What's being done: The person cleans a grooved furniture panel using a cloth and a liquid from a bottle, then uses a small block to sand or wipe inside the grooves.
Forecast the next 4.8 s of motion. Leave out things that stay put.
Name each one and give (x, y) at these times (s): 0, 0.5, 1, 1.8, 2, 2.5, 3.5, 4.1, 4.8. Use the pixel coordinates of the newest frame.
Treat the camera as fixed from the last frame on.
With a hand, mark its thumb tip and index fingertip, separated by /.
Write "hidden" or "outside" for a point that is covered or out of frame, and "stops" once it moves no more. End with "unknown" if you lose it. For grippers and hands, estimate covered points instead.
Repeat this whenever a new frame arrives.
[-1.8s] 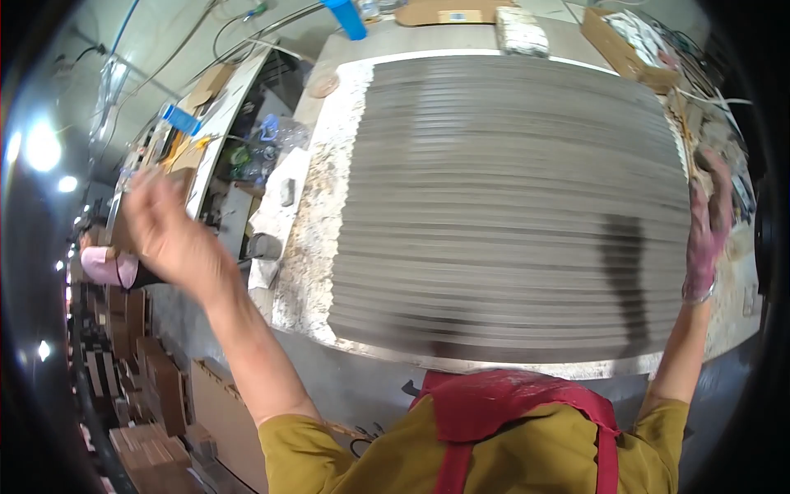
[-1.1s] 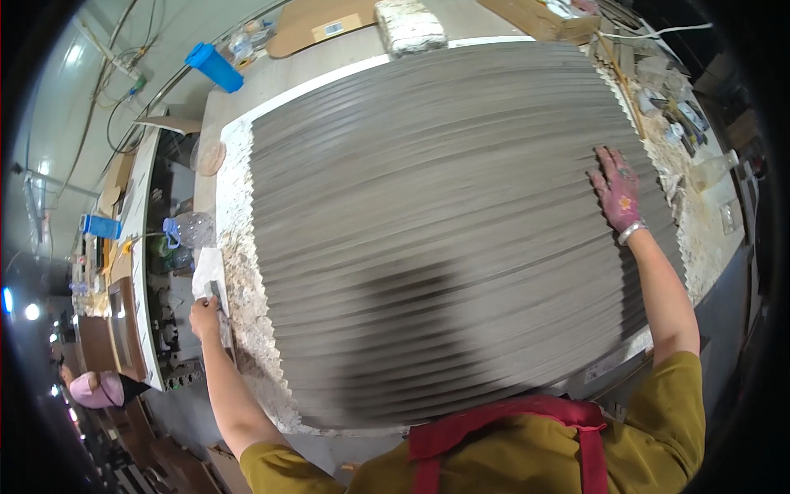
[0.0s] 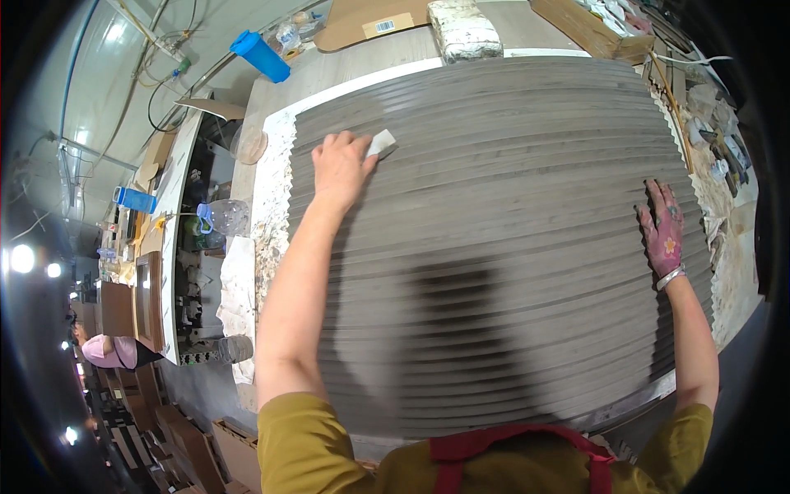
small white sanding block: (380, 144) (347, 151) (393, 135) (554, 132) (536, 138) (586, 137) (246, 280) stops
grooved gray panel of wooden slats: (494, 232) (494, 232) (494, 232) (494, 232) (494, 232) (494, 232) (494, 232) (515, 225) (516, 233)
left hand: (370, 158)/(364, 140) (341, 169)/(337, 148) (378, 154)/(379, 130) (546, 148)/(546, 125) (524, 150)/(527, 129) (568, 139)/(572, 132) (248, 290)/(238, 285) (386, 98)/(368, 81) (437, 101)/(419, 110)

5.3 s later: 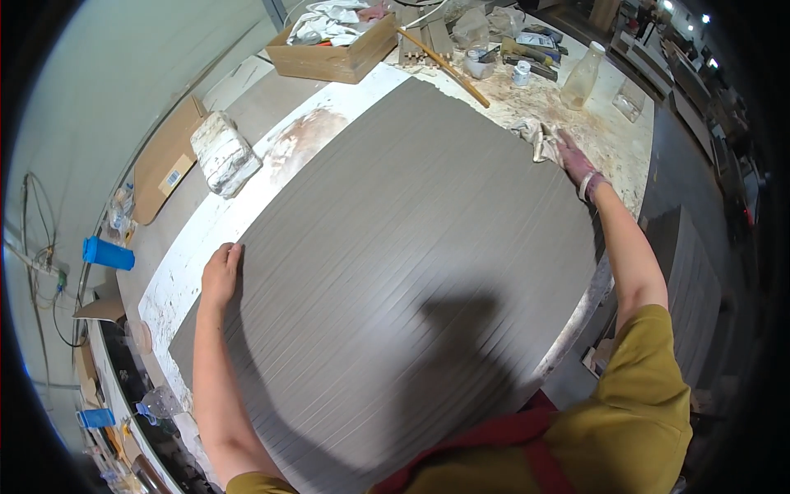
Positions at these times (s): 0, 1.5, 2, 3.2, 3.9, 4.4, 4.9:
grooved gray panel of wooden slats: (395, 278) (352, 315) stops
stained white cloth: (538, 138) (451, 74) (360, 186) (197, 370) (345, 224) (330, 277) (278, 349)
left hand: (238, 244)/(235, 248) (259, 221)/(255, 219) (354, 169)/(338, 161) (172, 358)/(170, 354) (366, 243)/(337, 213) (319, 319)/(299, 298) (302, 398)/(273, 384)
right hand: (555, 143)/(559, 132) (433, 64)/(436, 60) (356, 128)/(347, 127) (376, 120)/(370, 105) (376, 123)/(374, 107) (370, 123)/(368, 106) (376, 123)/(366, 99)

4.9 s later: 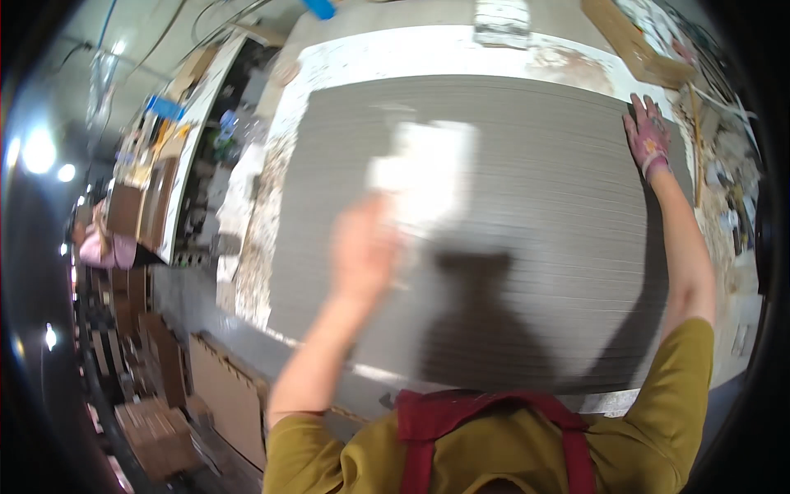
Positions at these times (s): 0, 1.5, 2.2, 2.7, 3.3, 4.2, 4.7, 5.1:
stained white cloth: (422, 179) (515, 282) (526, 374) (367, 362) (407, 333) (327, 348) (652, 385) (671, 357)
left hand: (394, 232)/(383, 199) (296, 351)/(253, 326) (311, 341)/(266, 312) (298, 336)/(264, 308) (310, 338)/(281, 314) (319, 347)/(298, 321) (340, 359)/(321, 312) (361, 360)/(354, 312)
right hand: (624, 117)/(631, 95) (513, 292)/(534, 243) (544, 410)/(535, 386) (379, 377)/(357, 360) (423, 352)/(398, 328) (286, 374)/(271, 357) (656, 393)/(674, 373) (653, 381)/(667, 360)

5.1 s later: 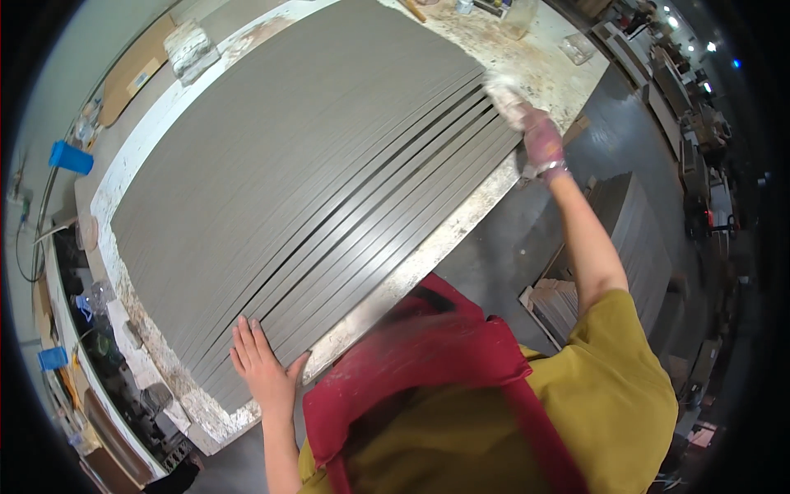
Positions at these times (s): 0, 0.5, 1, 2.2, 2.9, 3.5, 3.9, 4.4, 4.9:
stained white cloth: (509, 101) (459, 122) (545, 85) (543, 95) (552, 75) (553, 71) (534, 88) (538, 52) outside
left hand: (303, 359)/(249, 324) (300, 365)/(244, 329) (385, 273)/(350, 229) (508, 77)/(506, 84) (524, 75)/(522, 83) (559, 31)/(556, 38) (515, 45)/(502, 37) (477, 47)/(474, 53) (450, 77)/(450, 81)
right hand: (518, 128)/(509, 108) (458, 147)/(448, 132) (556, 64)/(545, 62) (579, 78)/(562, 74) (573, 70)/(556, 64) (564, 78)/(551, 66) (534, 79)/(520, 76) (549, 43)/(535, 39) outside

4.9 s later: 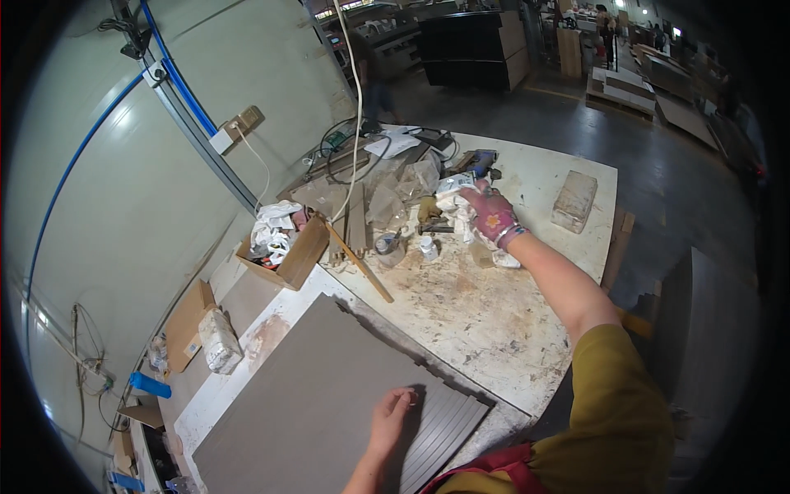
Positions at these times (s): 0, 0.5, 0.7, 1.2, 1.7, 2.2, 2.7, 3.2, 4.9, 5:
stained white cloth: (467, 216) (462, 259) (475, 299) (499, 349) (506, 355) (508, 358) (509, 353) (537, 301) (423, 452) (467, 386)
clear plastic bottle with white cap: (479, 241) (425, 300) (439, 348) (459, 378) (463, 389) (455, 371) (464, 361) (468, 295) (423, 303) (423, 303)
left hand: (407, 396)/(413, 393) (429, 350)/(403, 315) (432, 381)/(411, 334) (435, 413)/(445, 370) (424, 414)/(444, 374) (409, 398)/(438, 358) (416, 378)/(445, 345) (441, 321)/(433, 284) outside outside
right hand: (473, 219)/(461, 195) (492, 260)/(481, 211) (511, 300)/(498, 268) (514, 329)/(496, 324) (528, 329)/(506, 326) (529, 330)/(506, 330) (530, 322)/(510, 318) (568, 284)/(549, 278) (451, 436)/(451, 417) (484, 406)/(482, 391)

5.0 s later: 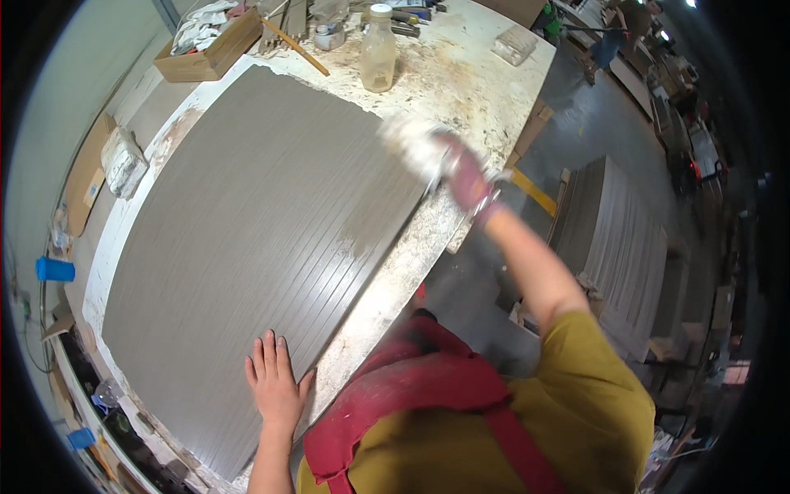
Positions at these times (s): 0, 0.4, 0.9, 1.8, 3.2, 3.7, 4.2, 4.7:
stained white cloth: (416, 148) (412, 163) (390, 200) (375, 198) (367, 176) (412, 159) (354, 159) (265, 258)
right hand: (435, 172)/(432, 156) (443, 185)/(426, 161) (427, 205)/(399, 191) (382, 244)/(370, 212) (384, 231)/(365, 196) (432, 185)/(424, 160) (372, 175)/(357, 143) (276, 226)/(266, 202)

